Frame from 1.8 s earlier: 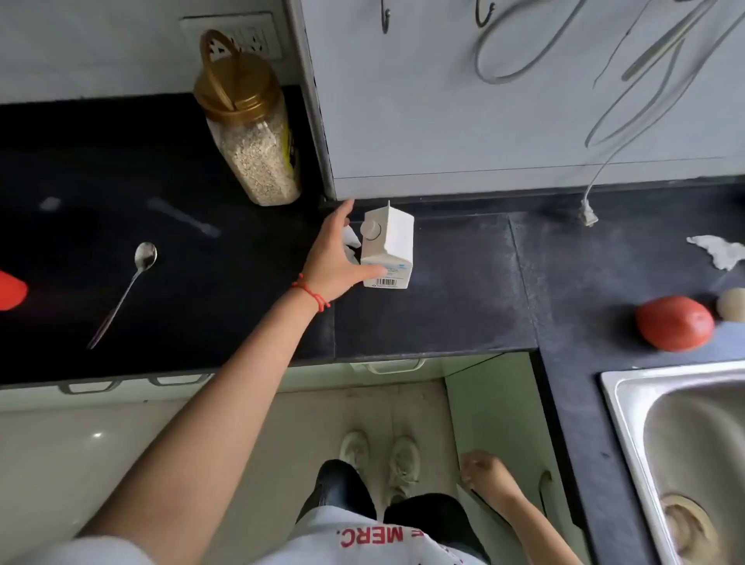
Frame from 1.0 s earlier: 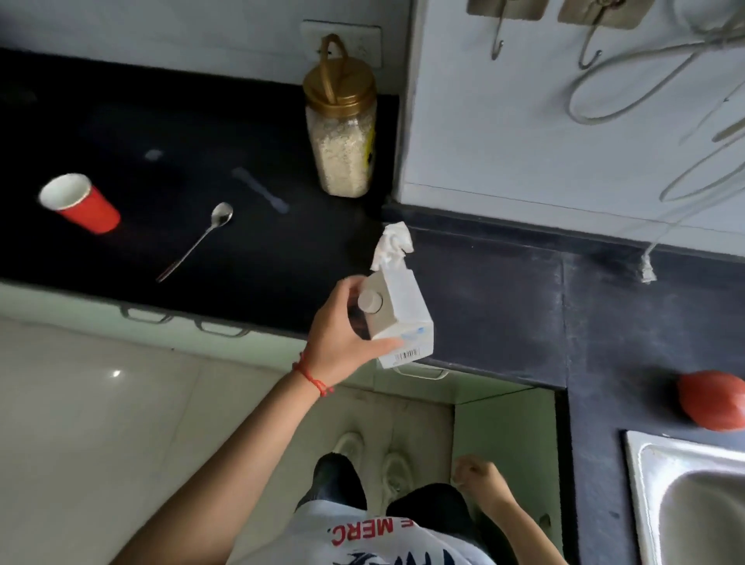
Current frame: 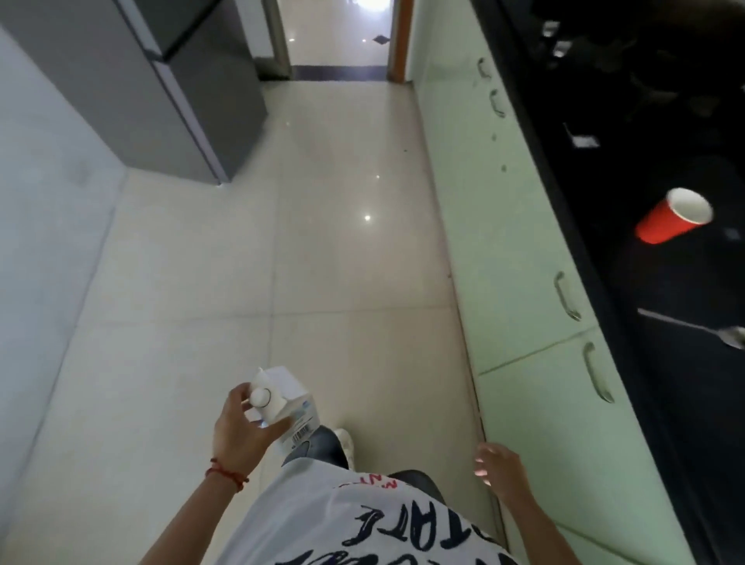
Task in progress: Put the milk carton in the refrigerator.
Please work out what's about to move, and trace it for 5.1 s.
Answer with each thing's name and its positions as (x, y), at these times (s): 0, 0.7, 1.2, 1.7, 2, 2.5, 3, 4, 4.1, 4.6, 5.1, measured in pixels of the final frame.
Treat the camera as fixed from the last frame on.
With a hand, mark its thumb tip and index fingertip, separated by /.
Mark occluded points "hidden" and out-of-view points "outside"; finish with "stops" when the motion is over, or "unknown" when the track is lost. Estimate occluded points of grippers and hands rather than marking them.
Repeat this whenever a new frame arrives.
white milk carton: (284, 405) (228, 235) (174, 192) (108, 40) (106, 24) (86, 9) outside outside outside outside outside
gray upper refrigerator door: (169, 21) (169, 21) (169, 21) (169, 21) (169, 21) outside outside outside outside outside outside
left hand: (293, 417)/(258, 386) (237, 240)/(198, 234) (183, 194)/(145, 196) (119, 47)/(84, 38) (116, 28)/(81, 24) (96, 15)/(63, 7) outside outside outside outside outside
right hand: (480, 455)/(472, 459) (393, 257)/(391, 260) (307, 161)/(307, 165) (252, 91)/(250, 95) (195, 23)/(195, 28) outside outside outside outside outside outside

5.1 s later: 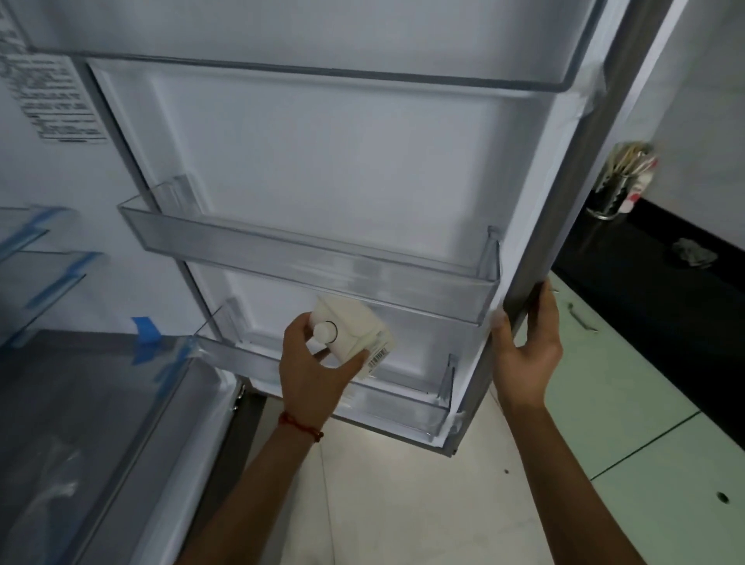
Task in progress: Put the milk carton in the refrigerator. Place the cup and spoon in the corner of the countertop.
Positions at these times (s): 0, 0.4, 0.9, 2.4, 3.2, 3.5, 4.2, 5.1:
white milk carton: (352, 335) (347, 345) (339, 360) (339, 360) hidden hidden hidden hidden
gray upper refrigerator door: (349, 221) (354, 224) (341, 227) (116, 373) outside stops
left hand: (366, 354)/(326, 315) (366, 356)/(325, 328) (353, 382)/(304, 354) outside outside outside outside unknown
right hand: (498, 307)/(543, 274) (502, 305)/(545, 269) (490, 331)/(542, 295) outside outside outside unknown

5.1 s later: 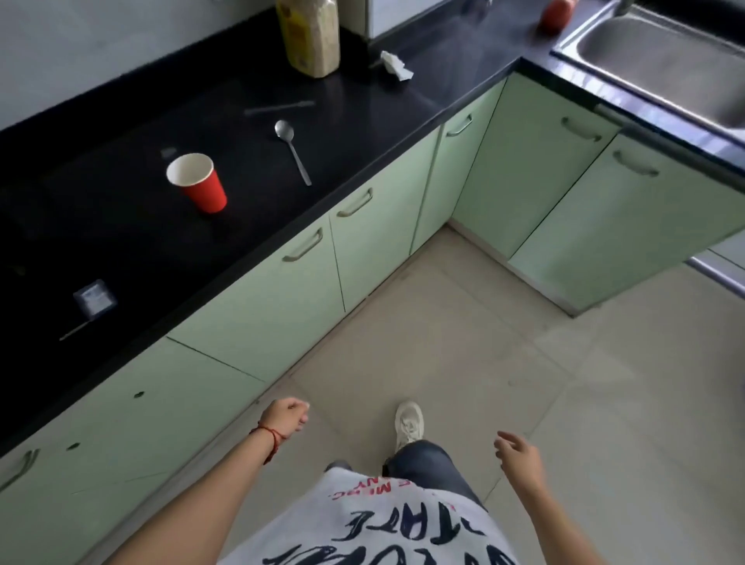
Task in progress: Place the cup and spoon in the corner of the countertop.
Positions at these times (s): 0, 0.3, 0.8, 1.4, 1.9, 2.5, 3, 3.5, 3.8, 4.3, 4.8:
red paper cup: (198, 183) (198, 183) (198, 183) (198, 183) (198, 183) (195, 177) (246, 250) (424, 415) (458, 505) outside outside
metal spoon: (293, 151) (293, 151) (293, 151) (295, 158) (303, 183) (310, 166) (304, 210) (320, 310) (299, 382) (198, 508) outside
left hand: (304, 406)/(307, 414) (320, 366)/(325, 370) (308, 309)/(313, 311) (302, 289)/(307, 294) (230, 237)/(220, 244) (219, 166)/(163, 178) (260, 216)/(217, 263) (407, 383)/(424, 446) (434, 472)/(461, 540) outside outside
right hand: (496, 444)/(493, 437) (491, 334)/(487, 332) (423, 224)/(418, 224) (280, 113)/(275, 112) (280, 135)/(276, 140) (289, 115)/(283, 115) (265, 165)/(262, 170) (274, 291)/(272, 296) (254, 370)/(252, 377) (138, 510)/(134, 514) outside

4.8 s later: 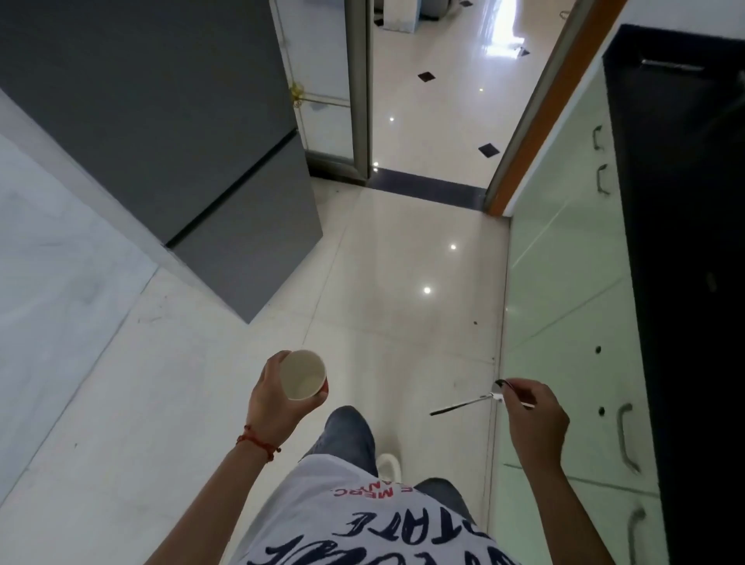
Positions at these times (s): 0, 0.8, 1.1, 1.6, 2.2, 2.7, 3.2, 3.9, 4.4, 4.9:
red paper cup: (303, 376) (417, 101) (459, 78) (518, 38) outside (701, 4) (715, 3) outside outside outside
metal spoon: (469, 403) (502, 198) (534, 144) (574, 87) (639, 87) outside outside outside stops
left hand: (328, 391)/(294, 353) (434, 112)/(413, 90) (473, 87)/(455, 66) (526, 49)/(516, 30) (638, 11)/outside (699, 20)/(711, 5) (710, 19)/(724, 9) (740, 22)/outside outside outside
right hand: (503, 388)/(503, 385) (530, 171)/(533, 168) (561, 116)/(565, 112) (604, 65)/(610, 51) (677, 60)/(682, 58) outside outside outside (740, 126)/outside (741, 125)/outside

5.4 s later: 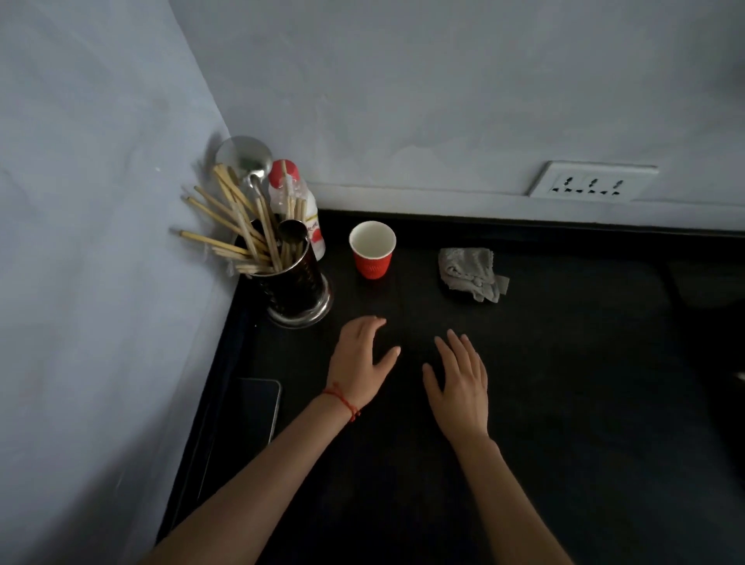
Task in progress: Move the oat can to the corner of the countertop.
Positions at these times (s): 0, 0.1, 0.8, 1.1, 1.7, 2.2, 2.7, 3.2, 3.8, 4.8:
left hand: (398, 345)/(384, 314) (411, 377)/(403, 347) outside outside outside outside outside outside outside outside
right hand: (426, 364)/(438, 335) (451, 395)/(465, 366) outside outside outside outside outside outside outside outside

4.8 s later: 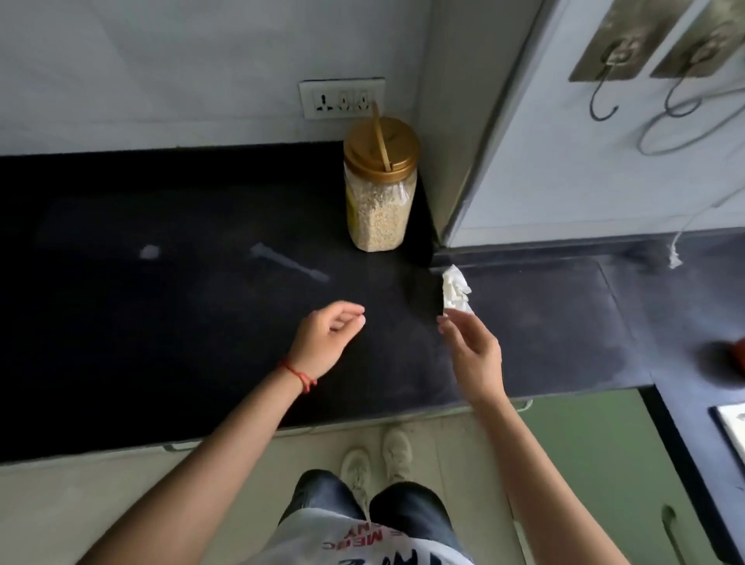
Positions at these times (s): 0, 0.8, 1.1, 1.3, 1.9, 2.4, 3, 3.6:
oat can with gold lid: (380, 186) (362, 195) (354, 196) (355, 196) (342, 226) (233, 334) outside outside
left hand: (368, 319)/(368, 313) (384, 222)/(332, 187) (368, 225)/(313, 185) (368, 224)/(316, 191) (333, 202)/(310, 210) (174, 336)/(181, 332) outside outside
right hand: (443, 321)/(439, 311) (387, 256)/(386, 210) (392, 195)/(391, 183) (395, 163)/(373, 168) (367, 191)/(368, 179) (236, 307)/(225, 271) outside outside

